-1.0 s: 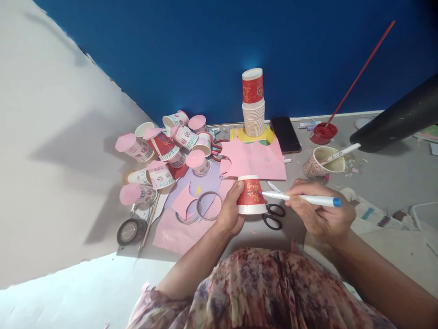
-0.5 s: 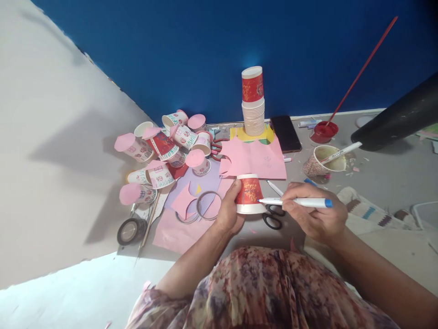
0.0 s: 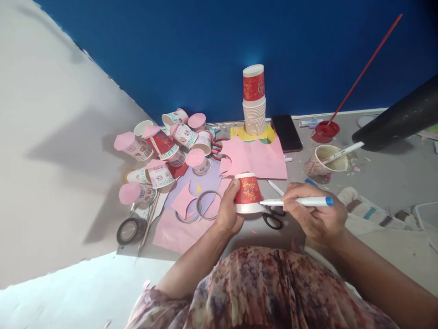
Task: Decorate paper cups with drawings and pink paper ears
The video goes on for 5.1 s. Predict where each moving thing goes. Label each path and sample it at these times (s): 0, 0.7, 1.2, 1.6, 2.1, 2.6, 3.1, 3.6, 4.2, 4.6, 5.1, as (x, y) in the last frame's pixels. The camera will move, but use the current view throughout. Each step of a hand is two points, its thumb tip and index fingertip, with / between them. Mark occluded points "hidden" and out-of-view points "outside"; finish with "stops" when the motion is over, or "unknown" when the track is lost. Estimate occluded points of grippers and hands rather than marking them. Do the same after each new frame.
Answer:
white marker with blue end: (297, 202) (284, 211) (292, 196) (284, 208) (294, 181) (284, 182) (282, 184) (268, 193) (292, 166) (295, 175) (296, 179)
left hand: (239, 178)/(249, 182) (246, 181)/(248, 179) (247, 180)/(249, 183) (244, 179)/(243, 186) (240, 177)/(237, 172) (242, 189)/(245, 187) (245, 191)/(249, 190) (263, 193)/(261, 190) (233, 162)/(236, 161) (300, 214)/(287, 193) (296, 208)/(279, 192)
right hand: (285, 201)/(283, 208) (272, 211)/(270, 217) (283, 193)/(280, 198) (277, 207)/(272, 209) (295, 181)/(289, 182) (288, 177)/(282, 179) (291, 182)/(281, 183) (289, 197)/(271, 195) (293, 167)/(287, 165) (298, 174)/(291, 175) (301, 179)/(296, 180)

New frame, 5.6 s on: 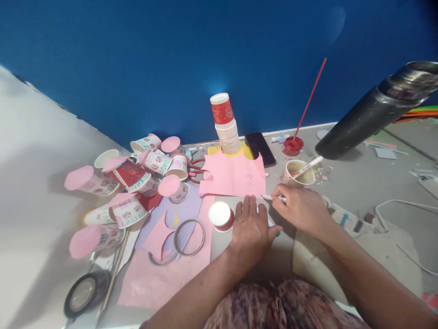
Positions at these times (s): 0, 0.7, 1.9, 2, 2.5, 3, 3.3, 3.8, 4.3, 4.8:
white marker with blue end: (274, 198) (273, 201) (277, 190) (279, 190) (278, 188) (273, 191) (273, 196) (278, 195) (280, 190) (288, 185)
left hand: (279, 228)/(262, 209) (278, 228)/(262, 210) (278, 225)/(260, 204) (278, 225)/(260, 201) (277, 225)/(260, 201) (275, 224)/(260, 200) (275, 224)/(260, 201) (276, 224)/(261, 203) (275, 226)/(261, 202) (274, 225)/(262, 206)
right hand: (278, 198)/(275, 200) (275, 203)/(268, 206) (267, 189)/(272, 198) (269, 188)/(277, 200) (270, 185)/(272, 194) (267, 192)/(265, 196) (269, 196)/(263, 200) (272, 195)/(269, 201) (271, 186)/(275, 198) (283, 175)/(281, 190)

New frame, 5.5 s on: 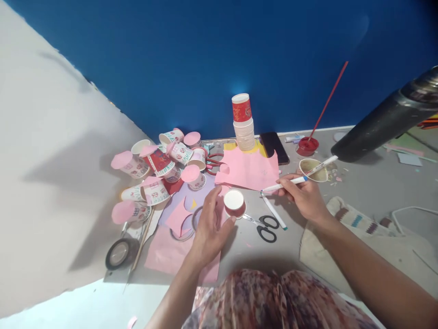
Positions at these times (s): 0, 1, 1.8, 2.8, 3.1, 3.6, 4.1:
red paper cup with gold lettering: (235, 204) (242, 213) (241, 213) (234, 201) (225, 195) stops
white marker with blue end: (283, 185) (282, 190) (275, 217) (287, 186) (268, 177) (270, 176) (268, 181)
white marker with green end: (274, 211) (274, 211) (274, 211) (274, 211) (274, 211) (274, 211) (271, 202)
left hand: (231, 215)/(221, 188) (235, 191)/(245, 188) (236, 192)/(241, 186) (232, 193)/(224, 183) (232, 194)/(221, 181) (231, 194)/(221, 180) (235, 199)/(218, 180)
right hand: (278, 178)/(279, 186) (277, 192)/(276, 194) (267, 221)/(266, 226) (276, 189)/(272, 191) (268, 190)/(264, 182) (273, 187)/(267, 189) (273, 210)/(277, 210)

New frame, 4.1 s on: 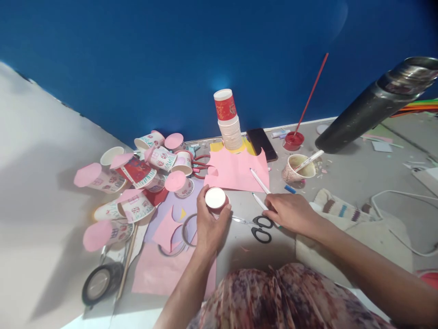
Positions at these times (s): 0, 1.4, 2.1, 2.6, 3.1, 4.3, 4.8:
red paper cup with gold lettering: (216, 201) (232, 215) stops
white marker with green end: (264, 207) (253, 230) (257, 230) (267, 225) (265, 230) (258, 245) (265, 242)
left hand: (227, 205)/(208, 187) (221, 200)/(232, 196) (223, 202)/(233, 197) (220, 200)/(235, 199) (219, 198)/(237, 200) (227, 203)/(235, 195) (222, 201)/(235, 198)
right hand: (266, 210)/(270, 210) (260, 223)/(252, 224) (262, 223)/(254, 223) (267, 220)/(260, 219) (265, 223)/(261, 228) (259, 234)/(255, 240) (265, 231)/(260, 231)

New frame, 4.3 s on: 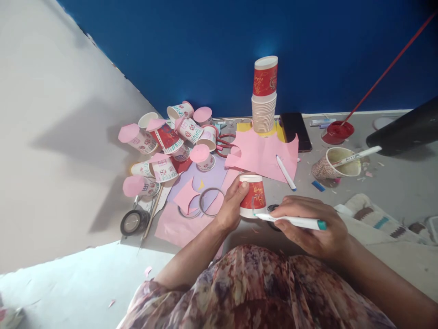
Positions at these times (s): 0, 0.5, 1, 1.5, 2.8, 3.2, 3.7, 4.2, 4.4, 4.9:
white marker with green end: (291, 220) (301, 215) (306, 214) (304, 212) (299, 220) (300, 217) (307, 216) (305, 220) (308, 214) (303, 218)
left hand: (249, 181)/(256, 177) (244, 178)/(255, 180) (239, 176)/(256, 183) (249, 182)/(259, 180) stops
right hand: (278, 217)/(273, 221) (285, 216)/(281, 214) (289, 213)/(286, 215) (288, 212)/(284, 210) (286, 215)/(282, 219) (287, 216)/(281, 220) (292, 214)/(288, 218) (291, 217)/(287, 220) (292, 217)/(288, 220) (289, 218)/(283, 219)

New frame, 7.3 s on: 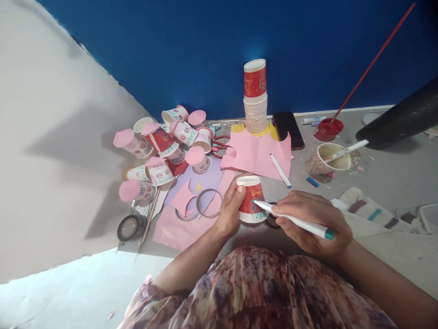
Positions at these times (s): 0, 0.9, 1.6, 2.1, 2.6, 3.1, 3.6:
white marker with green end: (294, 218) (298, 218) (307, 214) (308, 212) (309, 211) (309, 210) (305, 210)
left hand: (243, 185)/(251, 178) (243, 184)/(251, 175) (242, 183)/(254, 179) (244, 182)/(261, 186) (244, 181)/(263, 190) (244, 181)/(264, 188) (246, 185)/(260, 185)
right hand: (278, 217)/(273, 214) (281, 214)/(278, 212) (286, 210)/(283, 206) (287, 209)/(284, 209) (288, 208)/(286, 207) (289, 207)/(286, 209) (286, 208)/(282, 209)

